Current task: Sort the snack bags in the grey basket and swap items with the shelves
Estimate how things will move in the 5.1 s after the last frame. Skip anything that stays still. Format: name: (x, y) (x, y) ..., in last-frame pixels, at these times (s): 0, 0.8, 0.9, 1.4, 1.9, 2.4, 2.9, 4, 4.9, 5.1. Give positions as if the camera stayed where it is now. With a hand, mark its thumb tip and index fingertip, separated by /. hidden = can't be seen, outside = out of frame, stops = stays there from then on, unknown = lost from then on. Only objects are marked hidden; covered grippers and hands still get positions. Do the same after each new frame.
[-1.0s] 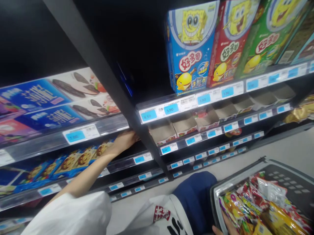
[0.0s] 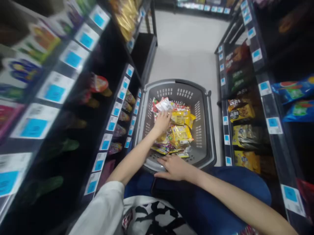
slim brown and white snack packet: hidden hidden hidden (185, 151) (192, 113) (192, 104) (189, 113) (190, 116) (186, 110) (192, 110)
right hand: (154, 177)/(158, 160) (156, 174)/(163, 162) (156, 174)/(163, 162) (156, 174)/(162, 161) (157, 174)/(163, 161) stops

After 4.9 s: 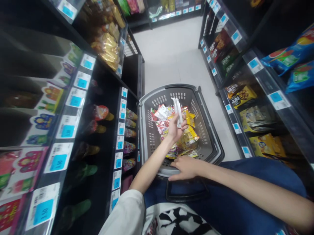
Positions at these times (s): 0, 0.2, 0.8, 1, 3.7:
slim brown and white snack packet: (178, 112) (182, 110) (194, 125) (187, 118) (150, 184)
left hand: (181, 110)/(185, 113) (182, 109)/(191, 112) (191, 127)/(197, 131) (190, 126)/(198, 121) (156, 186)/(157, 185)
right hand: (168, 181)/(173, 168) (168, 181)/(173, 168) (169, 182)/(174, 169) (169, 182)/(174, 169) (182, 175)/(172, 170)

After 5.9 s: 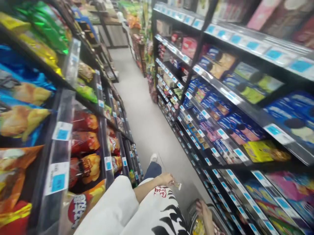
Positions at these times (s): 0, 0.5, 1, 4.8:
slim brown and white snack packet: (176, 183) (166, 152) (160, 131) hidden
left hand: (174, 186)/(174, 183) (163, 153)/(163, 151) unknown
right hand: (196, 195)/(196, 196) (166, 150)/(167, 152) (162, 130)/(163, 132) unknown

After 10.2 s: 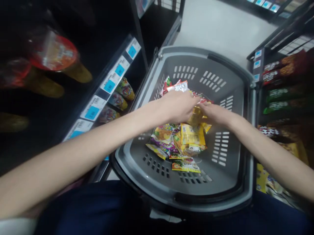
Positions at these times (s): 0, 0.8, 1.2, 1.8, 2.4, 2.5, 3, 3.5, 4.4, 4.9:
yellow potato snack bag with blue logo: (196, 114) (205, 102) (205, 103) (203, 116) (203, 114) (203, 114) (203, 112) (203, 110) (201, 74) (197, 66)
yellow potato snack bag with blue logo: (205, 125) (205, 125) (205, 125) (205, 125) (205, 125) (205, 125) (205, 125) (205, 125) (203, 119) (198, 119)
left hand: (191, 107)/(192, 105) (207, 114)/(218, 90) (200, 102)/(206, 90) (198, 124)/(224, 95) (198, 124)/(224, 96) (199, 124)/(225, 96) (195, 121)/(224, 89) (196, 121)/(224, 90) (196, 97)/(196, 80) (196, 93)/(195, 72)
right hand: (196, 116)/(195, 110) (222, 82)/(219, 84) (217, 81)/(217, 85) (209, 89)/(209, 95) (209, 92)/(208, 95) (210, 92)/(209, 95) (208, 87)/(210, 93) (210, 86)/(211, 91) (206, 107)/(206, 95) (207, 120)/(202, 122)

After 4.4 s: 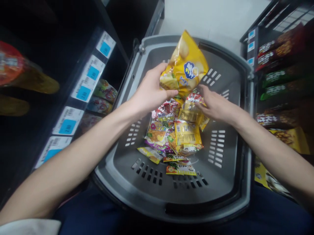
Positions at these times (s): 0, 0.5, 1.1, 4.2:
yellow potato snack bag with blue logo: (185, 67) (179, 57) (180, 59) (190, 64)
yellow potato snack bag with blue logo: (195, 115) (191, 115) (187, 117) (186, 120)
left hand: (180, 95)/(179, 75) (179, 90)/(175, 65) (175, 94)/(175, 68) (168, 93)/(173, 75)
right hand: (195, 103)/(196, 89) (199, 116)/(195, 119) (189, 117)/(184, 121) (186, 116)/(188, 119)

